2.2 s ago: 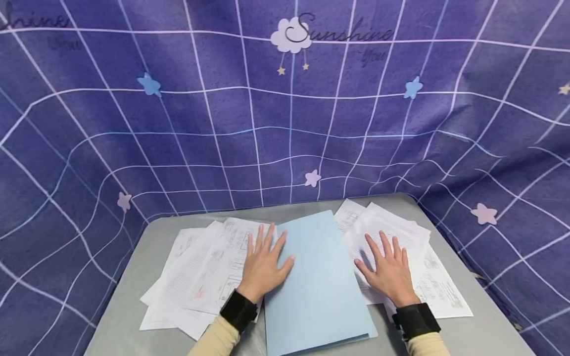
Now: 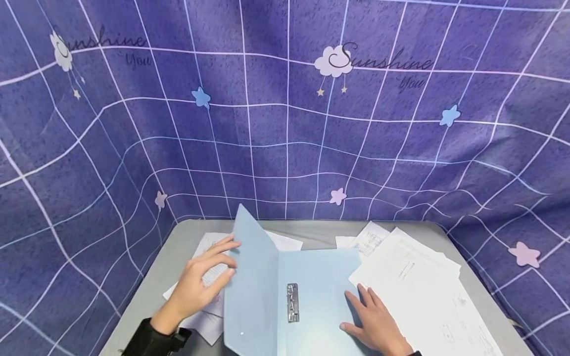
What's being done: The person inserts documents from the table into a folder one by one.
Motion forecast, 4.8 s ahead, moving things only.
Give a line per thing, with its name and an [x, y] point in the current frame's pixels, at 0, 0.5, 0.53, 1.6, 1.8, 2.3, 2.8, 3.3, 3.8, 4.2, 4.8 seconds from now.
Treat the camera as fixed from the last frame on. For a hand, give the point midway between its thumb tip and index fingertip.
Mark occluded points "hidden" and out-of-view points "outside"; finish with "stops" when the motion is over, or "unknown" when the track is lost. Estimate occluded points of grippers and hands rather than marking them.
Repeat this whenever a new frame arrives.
left hand: [229, 269] [198, 277] [198, 278] [219, 286] [241, 287] [280, 305] stops

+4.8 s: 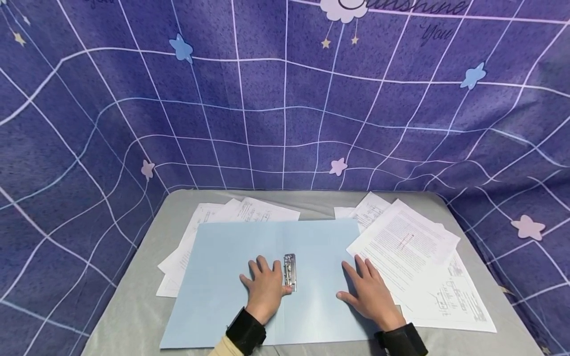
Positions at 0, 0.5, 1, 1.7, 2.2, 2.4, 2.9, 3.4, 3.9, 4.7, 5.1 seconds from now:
left hand: [279, 278] [279, 274] [283, 282] [281, 279] [278, 259] [279, 250] [281, 243] [281, 244] [282, 241] [276, 284] [276, 285]

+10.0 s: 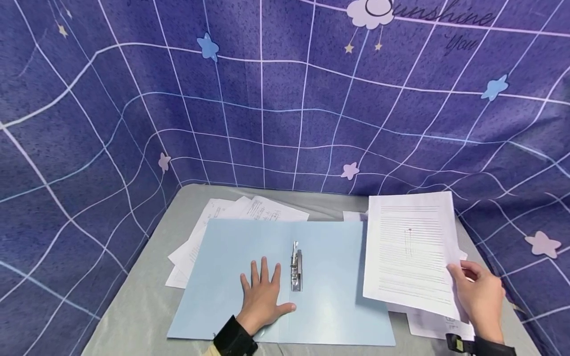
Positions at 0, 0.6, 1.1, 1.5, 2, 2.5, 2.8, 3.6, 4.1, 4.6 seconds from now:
printed text sheet with red line marks: [411, 251] [368, 260] [344, 268] [345, 270] [339, 274] [339, 274] [340, 275] stops
right hand: [450, 265] [401, 262] [374, 265] [375, 268] [368, 270] [367, 272] [366, 274] [367, 278] [341, 286] [332, 297]

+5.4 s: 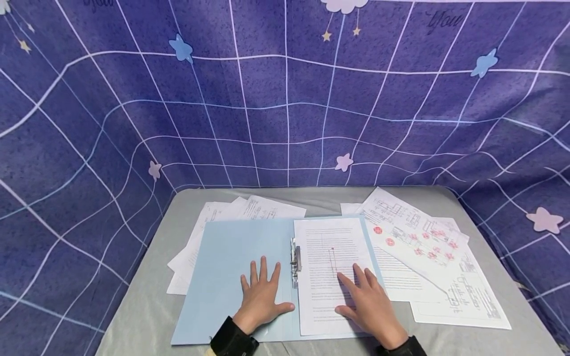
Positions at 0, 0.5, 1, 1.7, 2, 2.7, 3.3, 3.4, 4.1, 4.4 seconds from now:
right hand: [332, 293] [332, 292] [345, 276] [406, 248] [421, 240] [431, 235] stops

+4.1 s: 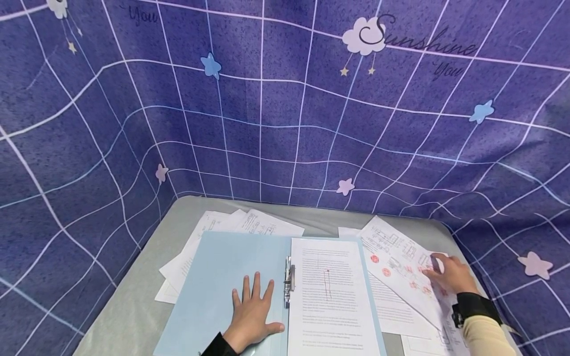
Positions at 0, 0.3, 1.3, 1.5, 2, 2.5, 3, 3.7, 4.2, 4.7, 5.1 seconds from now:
diagram sheet with red stamps: [407, 266] [407, 266] [409, 272] [411, 271] [427, 264] [448, 259] [413, 255] [355, 274] [336, 279] [333, 284] [333, 286]
right hand: [422, 264] [423, 263] [438, 270] [440, 268] [470, 264] [502, 271] [463, 269] [396, 288] [375, 294] [369, 302] [369, 303]

